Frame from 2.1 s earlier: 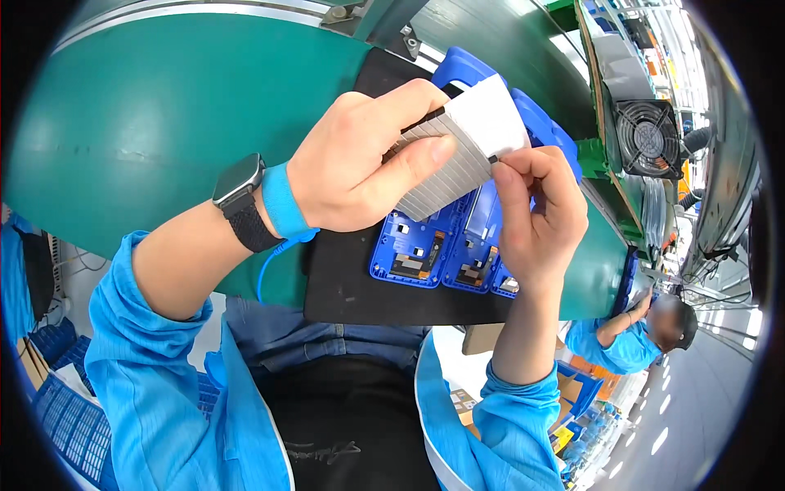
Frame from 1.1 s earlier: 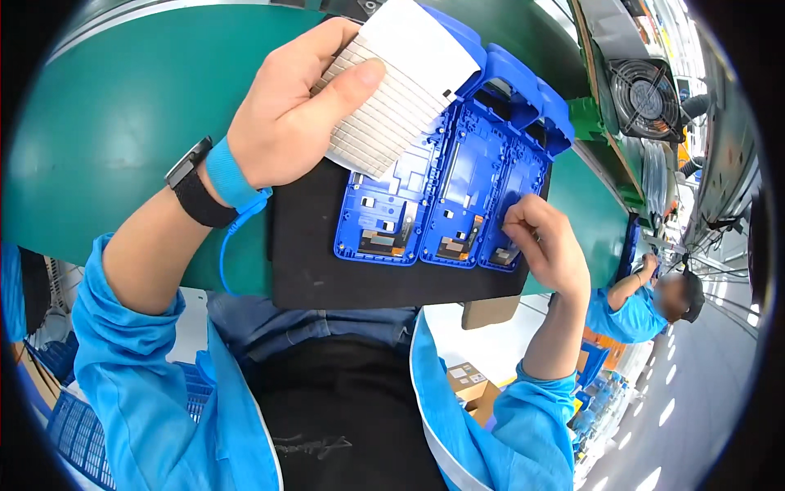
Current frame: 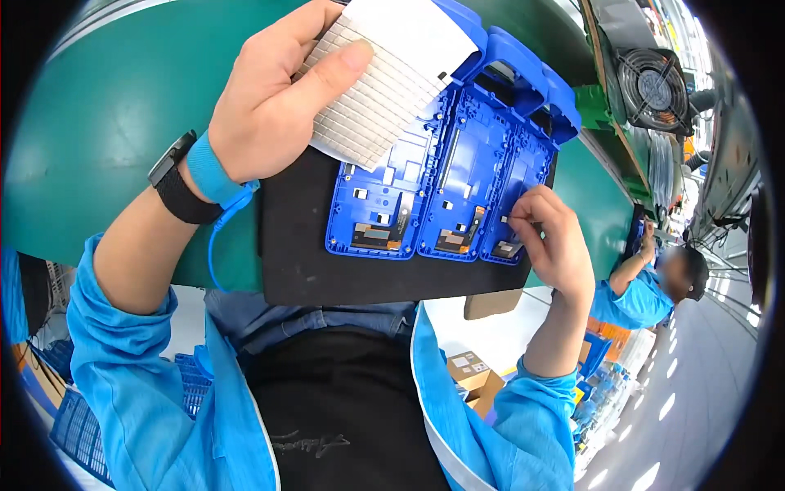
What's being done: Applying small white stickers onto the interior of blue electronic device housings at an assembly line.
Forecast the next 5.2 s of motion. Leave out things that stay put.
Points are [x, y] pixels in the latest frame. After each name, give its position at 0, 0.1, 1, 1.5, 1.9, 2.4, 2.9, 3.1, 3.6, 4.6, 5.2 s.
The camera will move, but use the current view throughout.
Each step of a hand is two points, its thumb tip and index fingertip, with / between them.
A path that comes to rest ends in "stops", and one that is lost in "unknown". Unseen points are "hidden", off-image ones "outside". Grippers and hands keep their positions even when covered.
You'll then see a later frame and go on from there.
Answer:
sheet of small stickers: [385, 79] [385, 77] [389, 87] [387, 86] [386, 88] [376, 83] [383, 88] [391, 85] [277, 44] [491, 318] [535, 291]
black mat with three blue housings: [411, 184] [411, 184] [411, 184] [411, 184] [411, 184] [411, 184] [411, 184] [411, 184] [411, 184] [514, 232] [603, 247]
small sticker: [504, 220] [508, 223] [514, 240] [517, 223] [505, 225] [506, 223] [507, 225] [510, 227] [510, 227] hidden hidden
left hand: [349, 53]/[368, 38] [349, 51]/[368, 37] [293, 92]/[341, 56] [290, 95]/[332, 62] [292, 98]/[342, 62] [279, 90]/[318, 63] [289, 99]/[335, 61] [364, 52]/[381, 37] [236, 26]/[257, 9] [482, 306]/[494, 268] [542, 270]/[543, 256]
right hand: [519, 222]/[521, 220] [524, 229]/[527, 226] [521, 243]/[522, 235] [522, 225]/[527, 219] [516, 224]/[518, 223] [521, 223]/[522, 223] [518, 224]/[520, 223] [518, 223]/[521, 221] [547, 225]/[549, 214] [567, 256]/[571, 244] [533, 285]/[549, 270]

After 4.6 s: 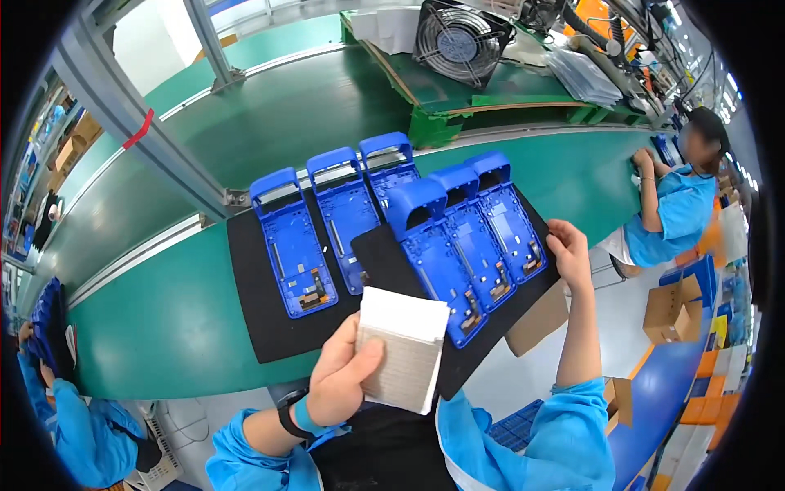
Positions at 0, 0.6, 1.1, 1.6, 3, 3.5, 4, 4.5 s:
sheet of small stickers: [402, 349] [448, 306] [308, 273] [331, 283] [320, 267] [325, 267] [233, 244] [237, 243]
black mat with three blue housings: [460, 264] [520, 212] [568, 189] [468, 185] [468, 185] [468, 185] [468, 185] hidden
left hand: [371, 343]/[387, 312] [427, 289]/[444, 274] [292, 265]/[303, 253] [316, 289]/[320, 278] [319, 293]/[311, 278] [320, 297]/[311, 278] [217, 241]/[224, 230] [216, 232]/[225, 229]
right hand: [552, 236]/[549, 223] [523, 290]/[522, 268] [617, 244]/[614, 233] [373, 282]/[369, 274] [316, 282]/[313, 278] [317, 281]/[317, 282] [320, 281]/[319, 281] [311, 272]/[312, 269]

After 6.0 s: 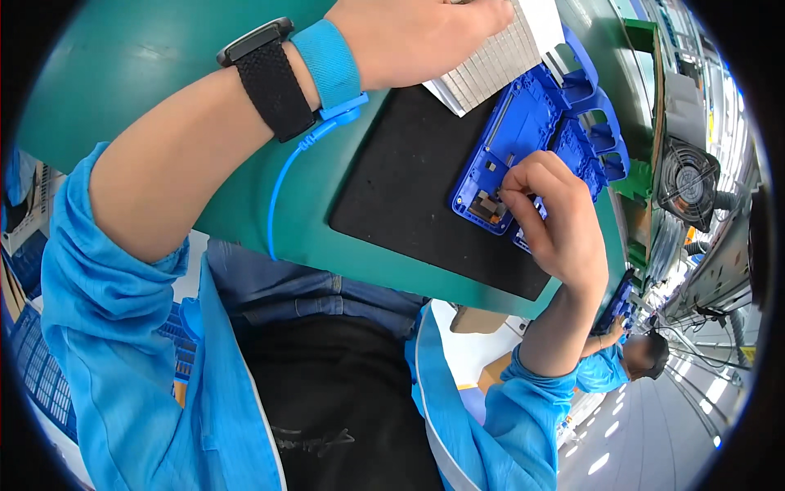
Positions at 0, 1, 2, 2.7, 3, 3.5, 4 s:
sheet of small stickers: [497, 52] [521, 81] [526, 102] [507, 106] [503, 100] [501, 100] hidden
small sticker: hidden hidden [536, 97] [534, 210] stops
left hand: [516, 7]/[507, 13] [522, 63]/[505, 56] [500, 128]/[525, 98] [510, 97]/[507, 72] [509, 92]/[504, 68] [501, 90]/[505, 65] unknown
right hand: [512, 194]/[518, 191] [515, 188]/[520, 183] [538, 103]/[552, 108] [546, 205]/[550, 209] stops

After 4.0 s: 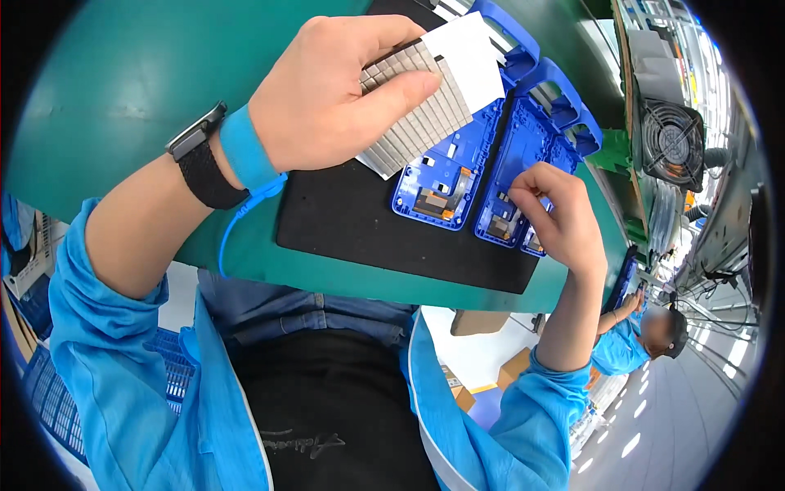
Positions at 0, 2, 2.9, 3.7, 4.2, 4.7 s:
sheet of small stickers: hidden [439, 113] [433, 117] [435, 123] [435, 110] [405, 95]
small sticker: hidden hidden hidden [457, 113] [533, 155] [535, 212]
right hand: [515, 195]/[521, 192] [490, 118]/[499, 117] [461, 110]/[460, 111] [468, 116]/[466, 122] [537, 163]/[539, 166] [545, 214]/[549, 216]

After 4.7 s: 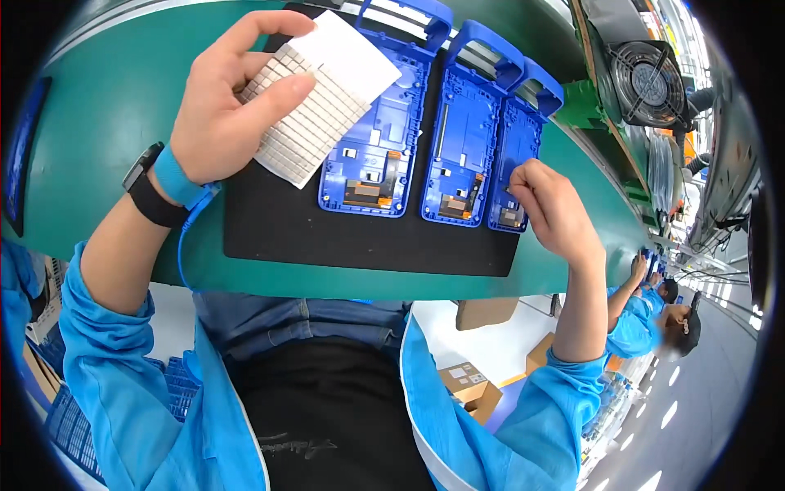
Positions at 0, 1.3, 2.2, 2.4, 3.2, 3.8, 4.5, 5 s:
sheet of small stickers: [319, 98] [315, 102] [316, 99] [318, 99] [405, 369] [42, 187] hidden hidden
black mat with three blue housings: [392, 153] [392, 153] [392, 153] [392, 153] [492, 217] [563, 272] [657, 246] [657, 246]
left hand: [298, 80]/[309, 29] [291, 82]/[303, 30] [292, 81]/[301, 29] [301, 82]/[308, 35] [380, 367]/[403, 315] [38, 219]/[38, 199] unknown
right hand: [518, 189]/[524, 190] [519, 196]/[522, 191] [524, 206]/[525, 204] [523, 207]/[524, 203] [394, 350]/[393, 330] [548, 326]/[540, 310] [608, 281]/[606, 292] [606, 271]/[612, 272]

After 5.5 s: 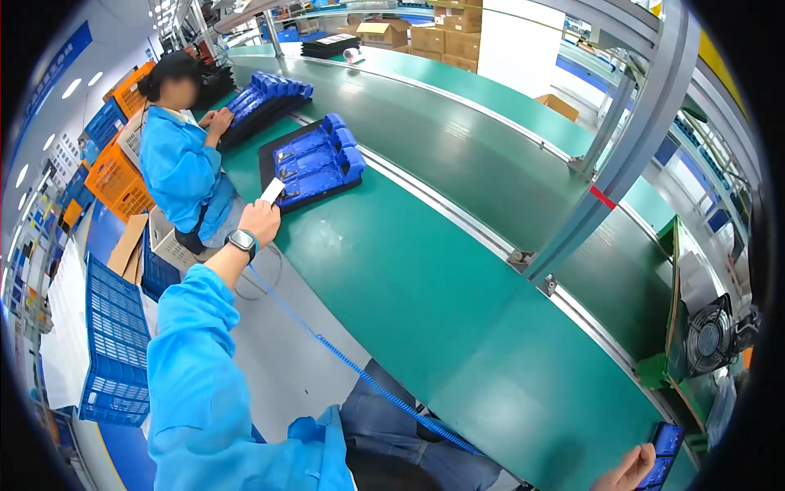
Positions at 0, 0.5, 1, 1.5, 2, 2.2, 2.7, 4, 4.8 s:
sheet of small stickers: [272, 191] [385, 305] [504, 389] [544, 339] [542, 367] [542, 370] [540, 369] [546, 306] [544, 312]
black mat with three blue housings: [310, 164] [384, 257] [505, 389] [531, 404] [532, 415] stops
small sticker: hidden hidden hidden hidden hidden hidden [547, 372] [504, 407] [504, 407]
left hand: [271, 217]/[268, 215] [373, 343]/[368, 341] [459, 437]/[479, 416] [528, 359]/[543, 327] [522, 384]/[547, 350] [520, 385]/[548, 356] [521, 384]/[552, 357] [535, 310]/[556, 277] [536, 321]/[549, 285]
right hand: [639, 449]/[645, 449] [468, 354]/[458, 345] [568, 422]/[581, 405] [574, 439]/[598, 426] [565, 413]/[574, 403] [556, 378]/[563, 371] [552, 373]/[554, 371] [511, 406]/[512, 402] [515, 405]/[514, 400]

